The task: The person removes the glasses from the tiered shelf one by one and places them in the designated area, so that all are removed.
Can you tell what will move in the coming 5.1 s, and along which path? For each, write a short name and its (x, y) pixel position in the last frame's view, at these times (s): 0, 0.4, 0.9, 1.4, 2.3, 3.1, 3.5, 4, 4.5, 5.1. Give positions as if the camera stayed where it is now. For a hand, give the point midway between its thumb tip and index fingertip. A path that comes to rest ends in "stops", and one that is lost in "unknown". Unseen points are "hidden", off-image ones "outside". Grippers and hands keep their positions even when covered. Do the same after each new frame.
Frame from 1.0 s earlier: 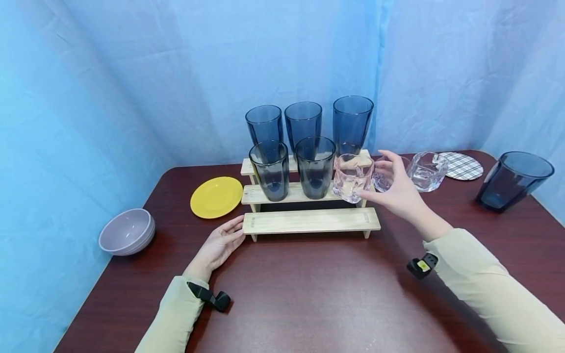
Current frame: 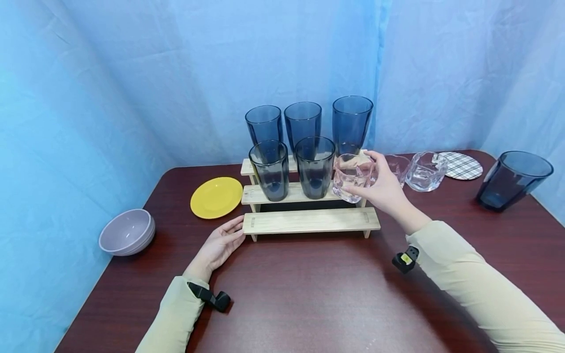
pink faceted glass: (352, 177) (352, 178) (352, 178) (360, 178) (393, 179) (425, 190) (435, 196) (453, 203) (456, 202) (454, 198)
right hand: (358, 168) (356, 168) (356, 168) (365, 168) (399, 168) (430, 178) (442, 183) (461, 189) stops

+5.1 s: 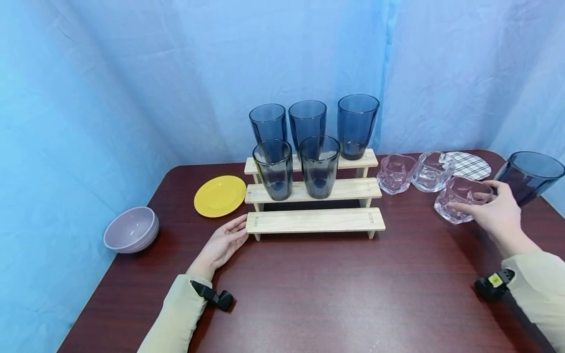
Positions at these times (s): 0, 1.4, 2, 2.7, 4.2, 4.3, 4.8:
right hand: (470, 190) (478, 190) (481, 189) (491, 191) (377, 172) (371, 170) (345, 160)

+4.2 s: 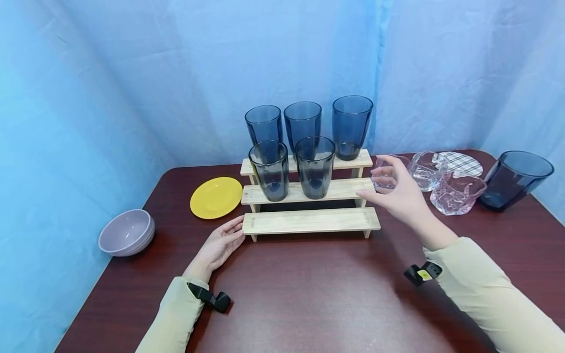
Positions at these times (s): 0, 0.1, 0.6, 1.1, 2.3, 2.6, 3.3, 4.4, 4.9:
smoky gray tumbler: (315, 168) (315, 168) (315, 168) (315, 168) (314, 169) (316, 170) (335, 175) (391, 177) (409, 182)
right hand: (372, 172) (365, 170) (340, 161) (328, 161) (324, 163) (326, 165) (344, 171) (402, 176) (420, 176)

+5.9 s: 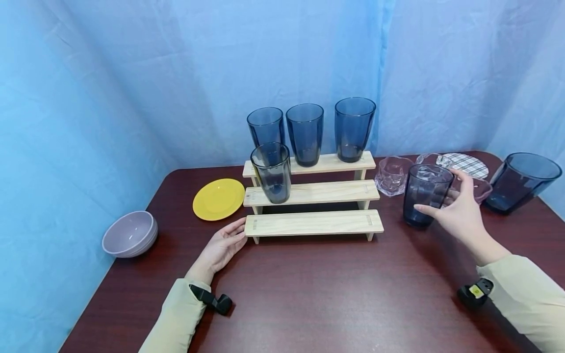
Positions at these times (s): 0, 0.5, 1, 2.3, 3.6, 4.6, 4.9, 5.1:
smoky gray tumbler: (426, 195) (430, 191) (434, 189) stops
right hand: (437, 184) (441, 186) (443, 183) (448, 180) (409, 179) (328, 166) (308, 166) (300, 165)

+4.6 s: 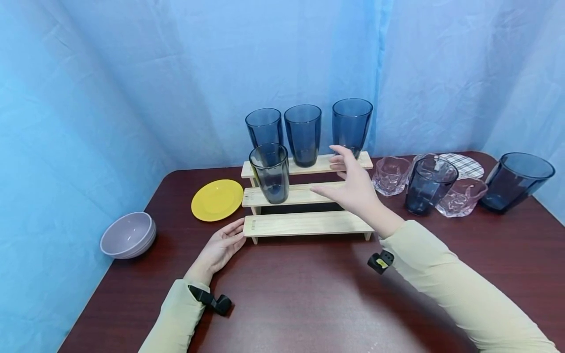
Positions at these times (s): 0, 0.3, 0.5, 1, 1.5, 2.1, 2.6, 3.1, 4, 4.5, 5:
smoky gray tumbler: (271, 174) (271, 174) (271, 174) (271, 174) (270, 173) (270, 173) (273, 176) (288, 174) (354, 185) (377, 195) (399, 201)
right hand: (326, 167) (306, 166) (298, 166) (283, 164) (280, 167) (280, 167) (282, 169) (297, 169) (363, 183) (387, 192) (407, 196)

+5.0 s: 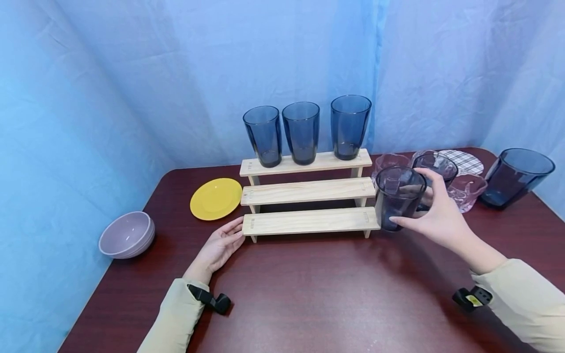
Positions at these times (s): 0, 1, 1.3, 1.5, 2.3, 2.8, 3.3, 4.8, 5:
smoky gray tumbler: (398, 198) (402, 205) (404, 203) (403, 204) (396, 191) (392, 187) stops
right hand: (407, 193) (409, 198) (414, 199) (419, 198) (412, 187) (410, 184) (412, 184) (384, 133) (378, 127)

